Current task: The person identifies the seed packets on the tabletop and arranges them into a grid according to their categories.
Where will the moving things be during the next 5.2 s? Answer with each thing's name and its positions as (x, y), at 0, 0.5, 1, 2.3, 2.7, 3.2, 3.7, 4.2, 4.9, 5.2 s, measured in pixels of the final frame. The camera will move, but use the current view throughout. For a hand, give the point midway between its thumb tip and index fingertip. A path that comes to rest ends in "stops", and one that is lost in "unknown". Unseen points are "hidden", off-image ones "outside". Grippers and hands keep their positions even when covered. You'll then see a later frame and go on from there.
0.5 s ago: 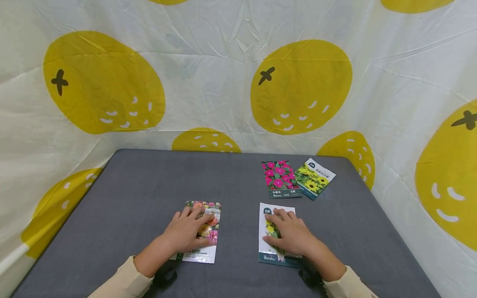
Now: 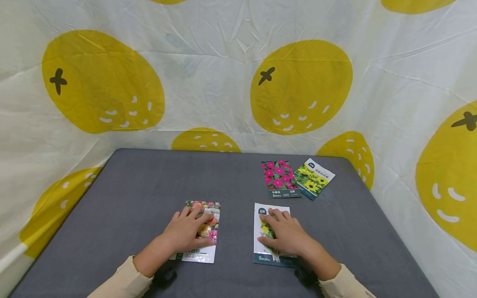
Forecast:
white dandelion seed packet: (274, 234) (269, 234) (264, 234) (257, 233) (253, 234) (251, 234) stops
right hand: (264, 229) (258, 229) (254, 229) (246, 228) (242, 228) stops

